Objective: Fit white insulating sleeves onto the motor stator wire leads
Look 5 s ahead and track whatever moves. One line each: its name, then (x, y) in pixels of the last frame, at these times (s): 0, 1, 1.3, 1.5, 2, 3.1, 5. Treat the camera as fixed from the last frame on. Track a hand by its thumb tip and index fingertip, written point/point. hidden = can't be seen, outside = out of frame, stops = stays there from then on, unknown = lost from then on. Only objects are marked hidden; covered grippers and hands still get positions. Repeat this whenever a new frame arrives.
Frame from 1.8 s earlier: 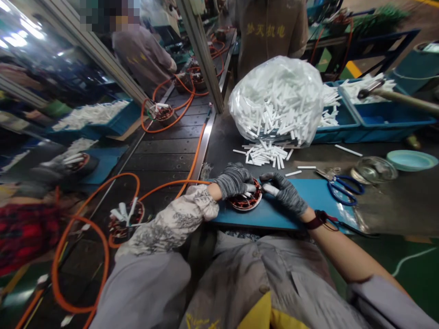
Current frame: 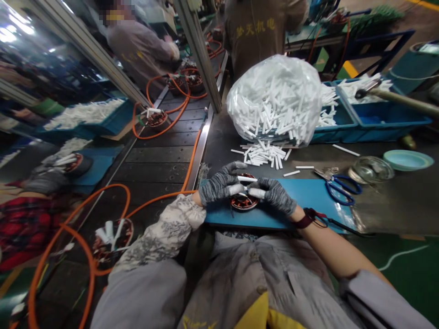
copper-wound stator with orange cable: (244, 194) (241, 189) (239, 188) (244, 188) (238, 174) (235, 173) (163, 170)
white insulating sleeve: (305, 167) (305, 167) (305, 167) (305, 167) (299, 163) (263, 167) hidden
left hand: (245, 188)/(250, 180) (226, 213)/(231, 171) (235, 204)/(238, 175) (241, 203)/(243, 176) (240, 188)/(243, 173) (235, 181)/(241, 177) (174, 171)/(160, 163)
right hand: (247, 192)/(246, 191) (243, 204)/(242, 192) (232, 187)/(239, 189) (240, 194)/(242, 201) (295, 165)/(293, 164) (267, 168)/(262, 163) (275, 194)/(273, 192)

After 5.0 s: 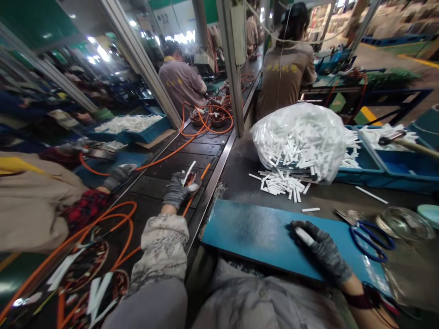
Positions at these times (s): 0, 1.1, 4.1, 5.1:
copper-wound stator with orange cable: (188, 184) (143, 224) stops
copper-wound stator with orange cable: hidden hidden (228, 193) (266, 211)
left hand: (194, 185)/(183, 176) (218, 181)/(216, 169) (242, 209)/(239, 199) (239, 199)/(244, 192)
right hand: (295, 229)/(291, 226) (343, 252)/(333, 242) (324, 249)/(314, 235) (287, 215)/(282, 205)

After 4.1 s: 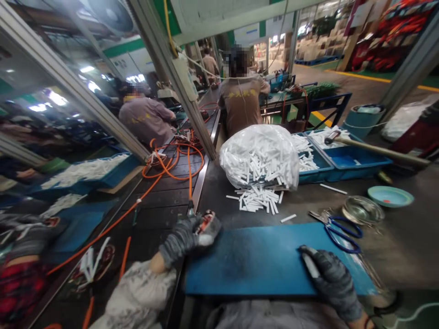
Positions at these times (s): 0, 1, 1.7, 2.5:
copper-wound stator with orange cable: (205, 227) (248, 233) (250, 242) (255, 247)
left hand: (221, 242)/(218, 230) (219, 229)/(223, 218) (245, 235)/(243, 238) (267, 238)/(259, 228)
right hand: (310, 258)/(297, 246) (267, 234)/(261, 223) (263, 239)/(252, 234) (275, 239)/(266, 220)

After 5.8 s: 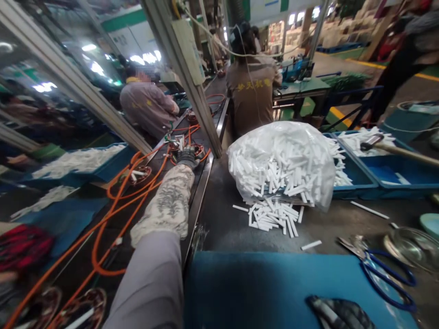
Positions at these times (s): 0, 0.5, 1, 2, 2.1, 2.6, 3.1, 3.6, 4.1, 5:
copper-wound stator with orange cable: (187, 152) (199, 189) (223, 259) (276, 288) (276, 290) (275, 282) (276, 283) (276, 281) (286, 301) (280, 295)

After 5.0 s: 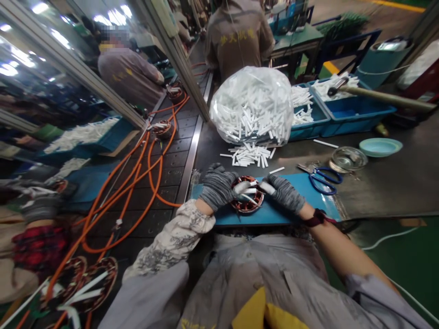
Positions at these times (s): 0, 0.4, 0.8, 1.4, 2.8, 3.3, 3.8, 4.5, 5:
copper-wound stator with orange cable: (247, 196) (248, 199) (248, 199) (246, 201) (246, 200) (246, 200) (247, 200) (239, 191) (231, 185)
white insulating sleeve: (276, 171) (276, 171) (276, 171) (276, 171) (276, 171) (276, 171) (276, 171) (276, 171) (260, 178)
left hand: (246, 182)/(235, 181) (254, 191)/(252, 190) (248, 191)/(249, 191) (243, 191)/(241, 195) (246, 203)/(251, 194) (243, 197)/(251, 195) (247, 201)/(248, 196) (236, 212)/(239, 180) (242, 198)/(237, 182)
right hand: (259, 183)/(262, 190) (260, 186)/(272, 199) (268, 198)/(255, 188) (245, 198)/(245, 198) (263, 206)/(256, 198) (250, 201)/(243, 195) (251, 199)/(252, 196) (255, 195)/(254, 194) (265, 178)/(260, 173)

